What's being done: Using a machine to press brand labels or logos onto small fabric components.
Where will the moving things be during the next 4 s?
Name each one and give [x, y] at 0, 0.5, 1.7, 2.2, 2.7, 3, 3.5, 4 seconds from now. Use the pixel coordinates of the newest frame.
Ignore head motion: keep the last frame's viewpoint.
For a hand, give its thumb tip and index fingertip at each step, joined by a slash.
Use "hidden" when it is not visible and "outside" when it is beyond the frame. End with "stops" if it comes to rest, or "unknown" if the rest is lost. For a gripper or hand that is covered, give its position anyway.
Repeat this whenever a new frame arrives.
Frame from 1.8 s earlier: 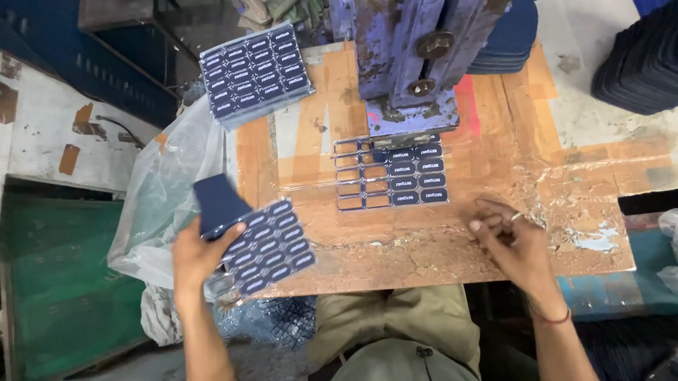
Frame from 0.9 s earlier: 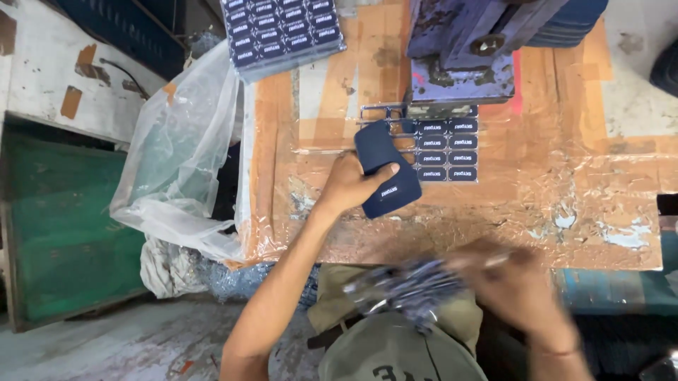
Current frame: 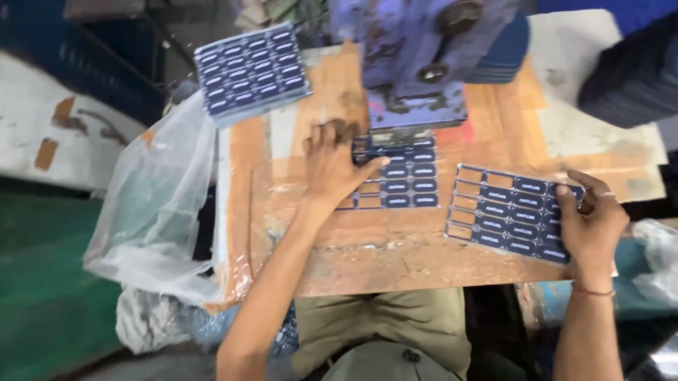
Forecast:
navy label transfer sheet, fuller: [514, 214] [535, 219] [535, 219] [535, 219] [558, 217] [551, 226] [426, 163] [426, 159]
navy label transfer sheet, half used: [390, 175] [312, 221] [245, 218] stops
navy fabric piece: [371, 148] [305, 168] [251, 172] stops
left hand: [384, 158]/[345, 124] [310, 202]/[309, 193] [323, 201]/[297, 165] [302, 215]/[288, 186] [394, 196]/[390, 160] [395, 194]/[385, 160] [393, 202]/[360, 141] [400, 203]/[383, 159]
right hand: [566, 189]/[578, 179] [501, 67]/[521, 32] [409, 195]/[415, 157] [391, 192]/[393, 161] [579, 223]/[641, 207] [590, 220]/[591, 212] [460, 157]/[465, 136] [460, 157]/[468, 137]

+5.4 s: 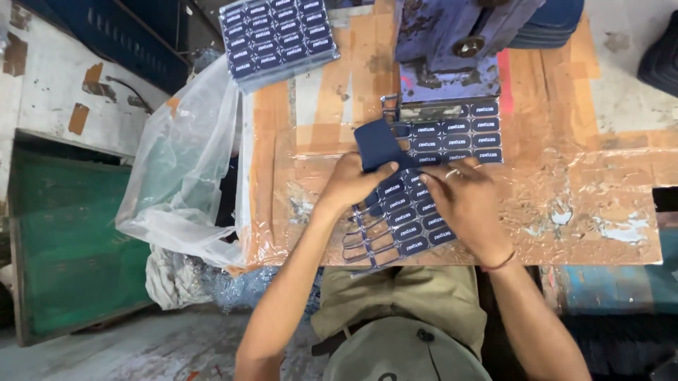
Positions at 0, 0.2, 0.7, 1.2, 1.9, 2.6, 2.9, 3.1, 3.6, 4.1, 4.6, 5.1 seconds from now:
navy label transfer sheet, fuller: [443, 132] [443, 132] [443, 132] [450, 135] [311, 199] [282, 192] [282, 192] [282, 192] [282, 192] [282, 192] [282, 192] [291, 191]
navy label transfer sheet, half used: [400, 220] [366, 286] [526, 194] [554, 200] [594, 206] [594, 206] [594, 206] [572, 199] [448, 163] [422, 128] [420, 128] [414, 132]
navy fabric piece: [383, 159] [392, 163] [213, 182] hidden hidden hidden hidden hidden hidden hidden hidden hidden
navy fabric piece: [428, 122] [428, 122] [428, 122] [419, 117] [282, 165] [257, 163] [257, 163] [257, 163] [257, 163] [257, 163] [257, 163] [252, 157]
navy fabric piece: hidden hidden hidden hidden hidden [440, 118] [436, 115] [432, 116] [438, 119] [427, 113] stops
left hand: [395, 165]/[393, 160] [396, 163]/[396, 154] [219, 175]/[220, 176] [425, 130]/[390, 84] [282, 197]/[278, 193] [419, 169]/[412, 128] [421, 170]/[412, 129] [418, 170]/[406, 129] [419, 182]/[411, 130] [405, 158]/[408, 133] [402, 154]/[408, 133] [312, 173]/[269, 128]
right hand: [425, 178]/[425, 169] [370, 337]/[365, 333] [588, 175]/[596, 166] [608, 171]/[621, 160] [565, 23]/[572, 9] [437, 169]/[452, 126] [431, 171]/[443, 135] [571, 193]/[659, 170] [494, 187]/[492, 178] [461, 141]/[474, 103] [462, 142]/[476, 105] [488, 185]/[498, 154]

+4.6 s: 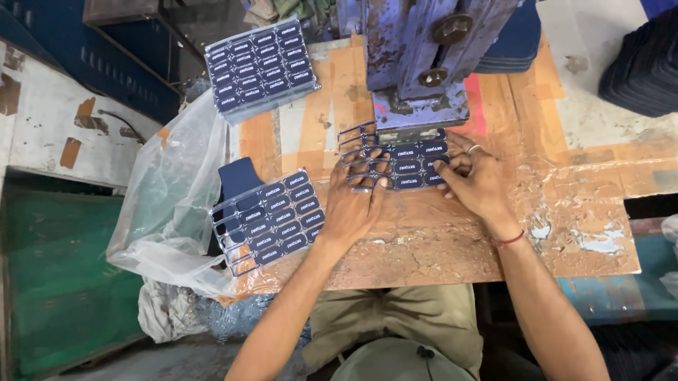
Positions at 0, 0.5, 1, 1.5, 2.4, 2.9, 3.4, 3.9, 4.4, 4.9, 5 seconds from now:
navy label transfer sheet, fuller: [268, 222] [276, 220] [385, 270] [365, 263] [518, 193] [537, 215] [537, 215] [537, 215] [573, 227] [413, 194] [421, 168]
navy label transfer sheet, half used: [394, 157] [391, 160] [391, 160] [391, 160] [396, 156] [375, 186] [263, 225] stops
navy fabric piece: [244, 195] [239, 190] [340, 233] [365, 206] hidden hidden hidden hidden hidden hidden hidden
navy fabric piece: [403, 146] [403, 146] [403, 146] [403, 146] [403, 146] [358, 135] [250, 187] stops
navy fabric piece: hidden hidden hidden hidden hidden hidden [439, 187] [412, 149] [405, 152] [408, 147] [408, 147]
left hand: [381, 181]/[385, 160] [298, 201]/[256, 161] [354, 254]/[335, 226] [373, 185]/[379, 193] [375, 158]/[338, 111] [364, 174]/[356, 162] [256, 213]/[226, 188] [407, 197]/[393, 157] [403, 198]/[389, 162] [403, 212]/[395, 172] [404, 216]/[397, 174]
right hand: [436, 167]/[447, 133] [463, 206]/[471, 176] [402, 242]/[409, 210] [398, 303]/[382, 292] [580, 200]/[578, 203] [500, 78]/[529, 35] [454, 246]/[449, 222] [419, 196]/[424, 159] [599, 233]/[634, 230] [452, 206]/[452, 184] [460, 180]/[464, 151]

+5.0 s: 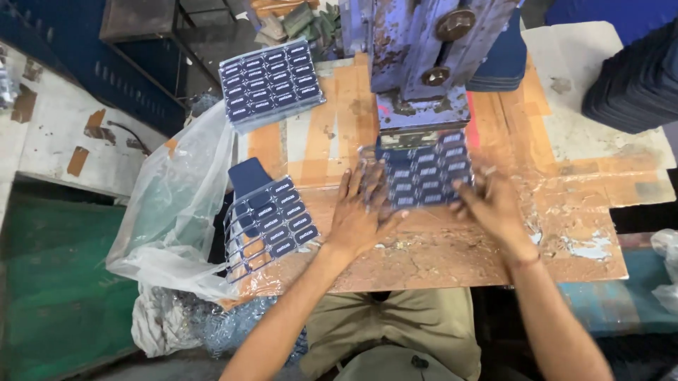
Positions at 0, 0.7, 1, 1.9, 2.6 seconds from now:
navy label transfer sheet, fuller: [417, 173] [416, 150] [416, 149] [403, 161] [403, 161]
navy label transfer sheet, half used: [269, 228] [269, 228] [269, 228] [367, 275] [394, 298]
navy fabric piece: [255, 194] [255, 194] [255, 194] [344, 230] [370, 217]
left hand: [401, 220]/[394, 180] [399, 206]/[384, 169] [398, 207]/[384, 169] [360, 261]/[342, 231] [386, 214]/[381, 207]
right hand: [454, 186]/[458, 159] [452, 157]/[461, 136] [453, 158]/[461, 134] [408, 256]/[410, 223] [447, 291]/[446, 290]

